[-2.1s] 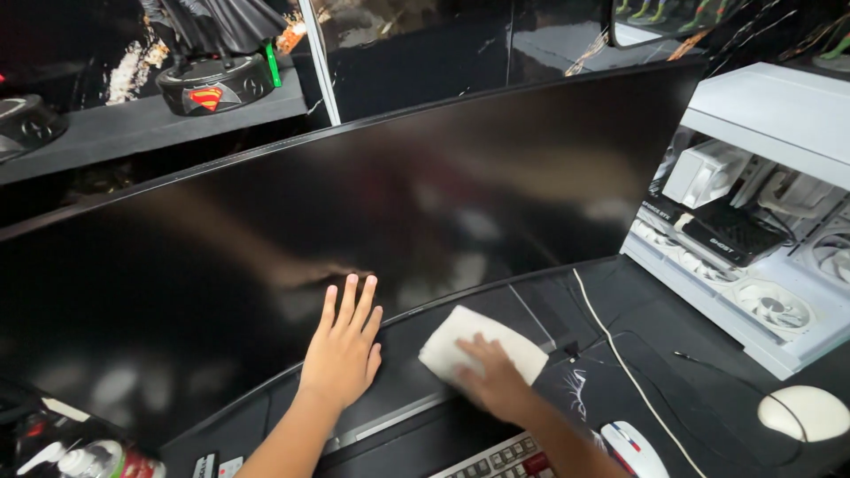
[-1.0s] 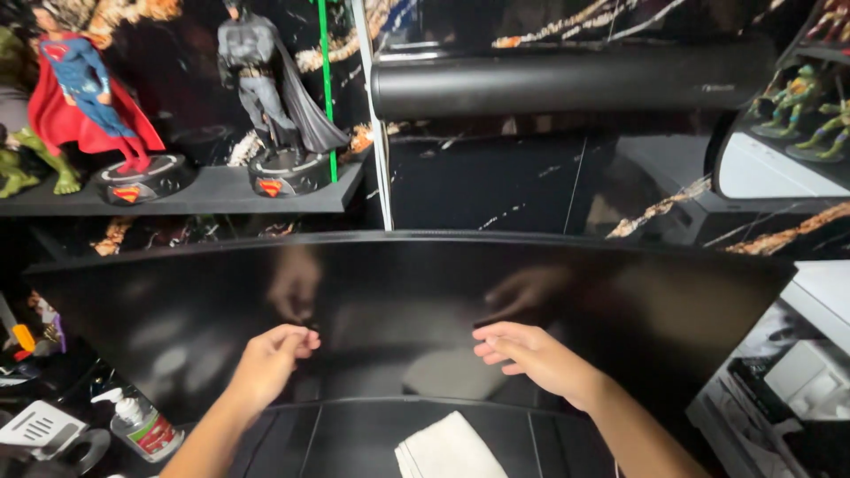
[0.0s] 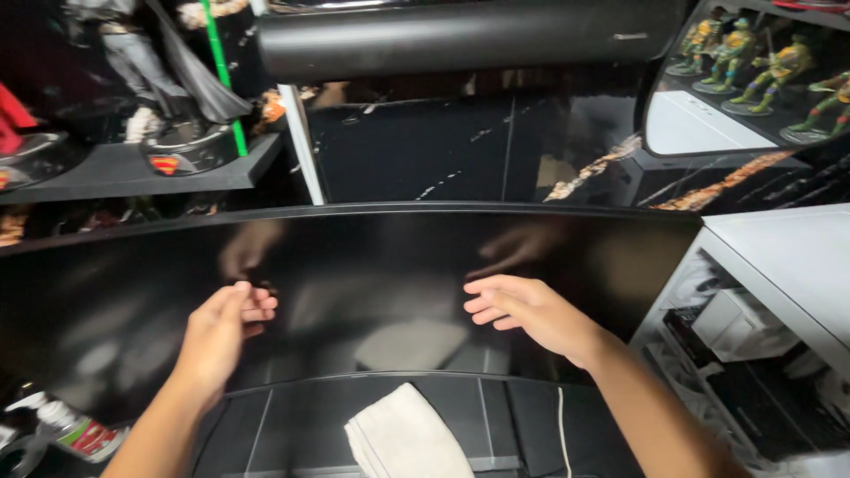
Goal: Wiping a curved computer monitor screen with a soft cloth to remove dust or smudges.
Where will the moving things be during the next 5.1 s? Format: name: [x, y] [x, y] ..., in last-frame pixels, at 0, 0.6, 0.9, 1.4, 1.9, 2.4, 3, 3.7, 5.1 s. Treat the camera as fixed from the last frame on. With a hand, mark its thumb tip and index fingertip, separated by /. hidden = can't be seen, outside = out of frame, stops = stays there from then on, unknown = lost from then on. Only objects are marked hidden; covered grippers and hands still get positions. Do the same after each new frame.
left hand: [245, 286]/[269, 302] [99, 405]/[108, 398] outside outside outside outside/[40, 432] outside outside outside
right hand: [490, 292]/[470, 291] [418, 341]/[403, 348] outside outside outside outside outside outside outside

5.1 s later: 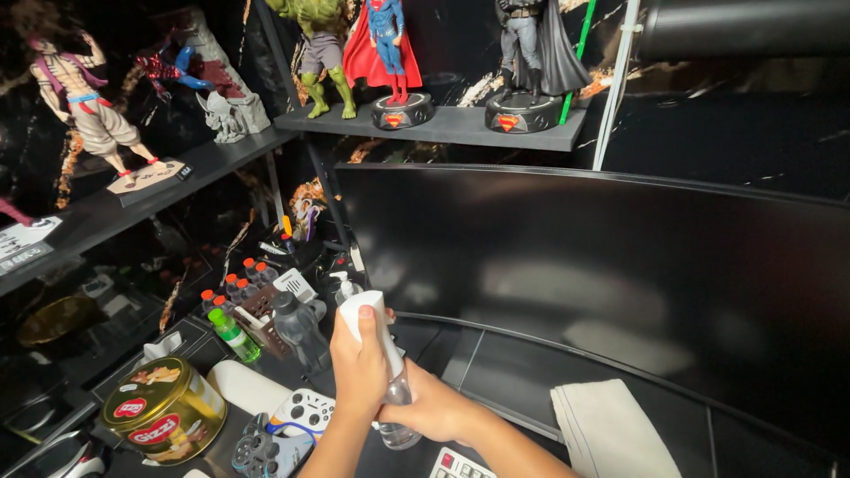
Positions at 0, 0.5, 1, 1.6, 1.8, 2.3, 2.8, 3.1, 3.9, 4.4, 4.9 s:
folded white cloth: [611, 433] [611, 433] [611, 433] [611, 433] [611, 433] [611, 433] [590, 421] [591, 434] [538, 404] [355, 421] [219, 449]
white and clear spray bottle: [386, 362] [373, 348] [321, 328] [313, 353] [317, 353] [326, 352] stops
left hand: [365, 306]/[378, 306] [371, 309]/[364, 298] [325, 312]/[309, 295] [314, 345]/[302, 323] [324, 330]/[298, 296] [518, 382]/[514, 373] [555, 412]/[538, 429] [574, 429]/[561, 436] [508, 369]/[497, 354] unknown
right hand: [371, 417]/[371, 362] [359, 404]/[370, 361] [373, 382]/[386, 356] [401, 376]/[407, 369] [434, 381]/[438, 372] [615, 418]/[615, 406] [626, 411]/[646, 407] [617, 423]/[630, 420] [564, 394]/[544, 390] [372, 471]/[365, 427] [287, 416]/[297, 410]

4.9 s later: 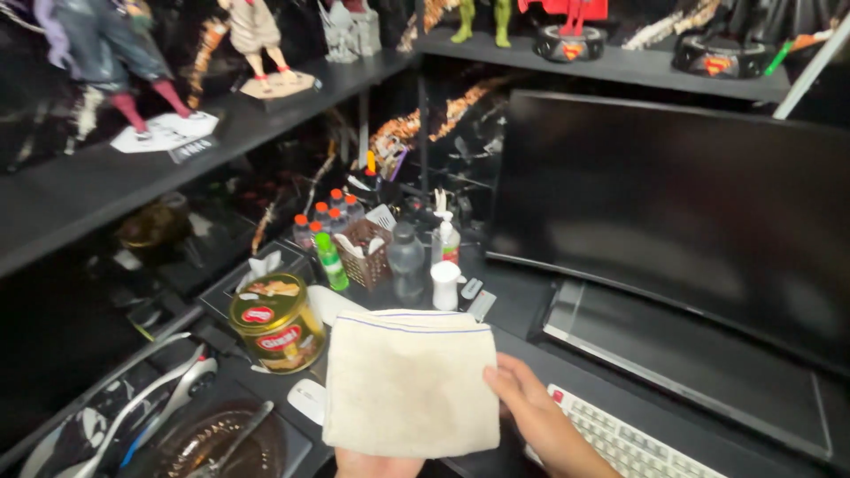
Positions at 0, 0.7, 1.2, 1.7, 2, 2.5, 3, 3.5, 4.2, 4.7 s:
folded white cloth: [412, 385] [318, 454] outside outside outside outside outside outside outside outside
right hand: [494, 363]/[484, 358] [338, 417]/[297, 423] outside outside outside outside outside outside outside outside

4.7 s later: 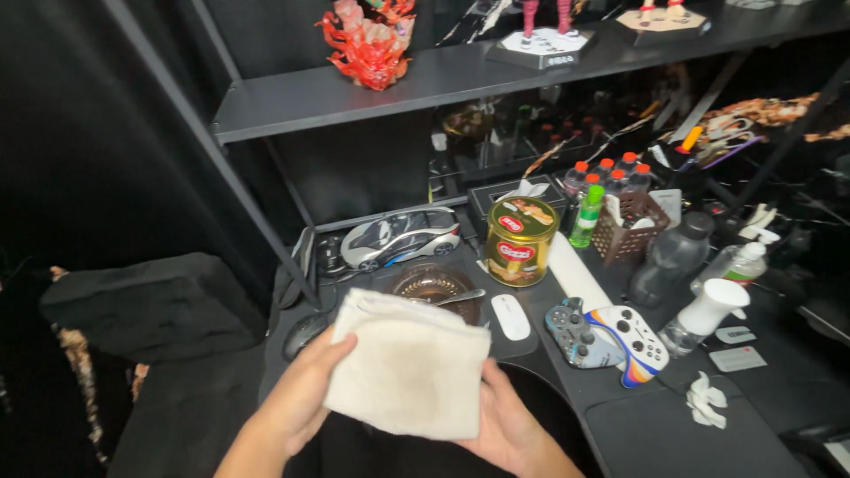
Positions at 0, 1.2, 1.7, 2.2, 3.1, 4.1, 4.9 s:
folded white cloth: [408, 366] [511, 307] [646, 313] [771, 298] outside outside outside
left hand: [353, 335]/[373, 328] [482, 272]/[529, 281] [633, 285]/[633, 254] [729, 248]/[724, 233] outside outside outside
right hand: [493, 363]/[431, 368] [573, 327]/[570, 311] [655, 338]/[639, 318] unknown

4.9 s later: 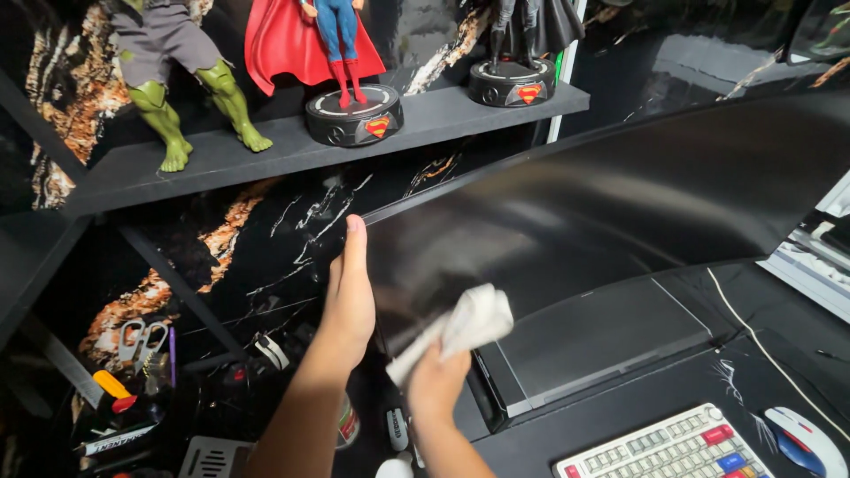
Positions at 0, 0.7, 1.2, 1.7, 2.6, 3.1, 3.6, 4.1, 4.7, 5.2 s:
folded white cloth: [462, 329] [465, 355] [446, 349] [413, 301] [401, 185] [304, 250] [331, 234] [316, 248] [380, 214] [376, 220]
left hand: [348, 221]/[387, 220] [353, 221]/[393, 216] [353, 219]/[393, 217] [338, 223]/[391, 208] [333, 232]/[359, 223] [364, 254]/[340, 212] [364, 272]/[349, 235] [357, 261]/[358, 232] [344, 236]/[354, 217] [312, 248]/[327, 222]
right hand: [433, 338]/[450, 322] [446, 350]/[470, 346] [417, 369]/[436, 332] [413, 351]/[414, 299] [411, 243]/[417, 197] [359, 268]/[311, 226] [403, 255]/[326, 194] [383, 266]/[310, 206] [455, 229]/[380, 181] [454, 242]/[366, 188]

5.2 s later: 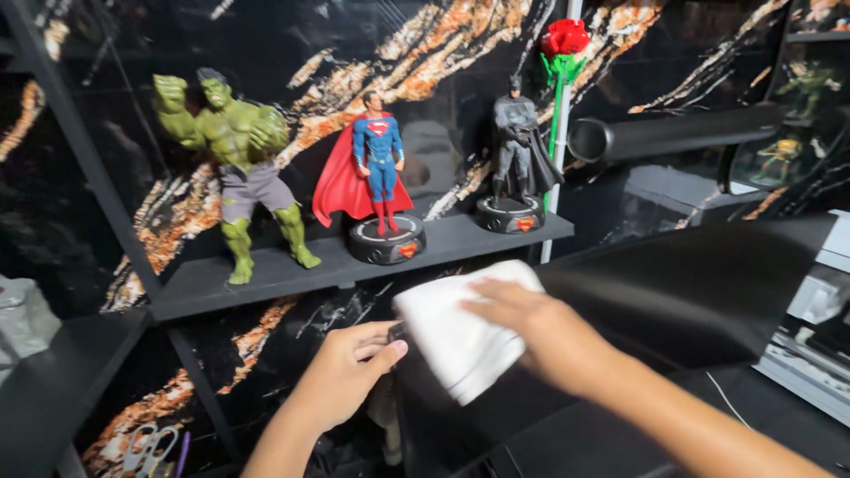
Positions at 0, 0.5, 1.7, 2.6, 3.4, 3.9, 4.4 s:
folded white cloth: [465, 327] [431, 339] [525, 318] [684, 274] [665, 284] [678, 276] [655, 285]
left hand: [400, 350]/[407, 328] [400, 353]/[412, 343] [413, 355]/[415, 340] [559, 355]/[551, 313] [564, 361]/[548, 315] [557, 357]/[539, 302] [572, 333]/[554, 298]
right hand: [529, 346]/[461, 302] [488, 353]/[435, 306] [560, 331]/[516, 287] [693, 291]/[659, 249] [675, 305]/[644, 259] [697, 298]/[658, 251] [686, 302]/[647, 257]

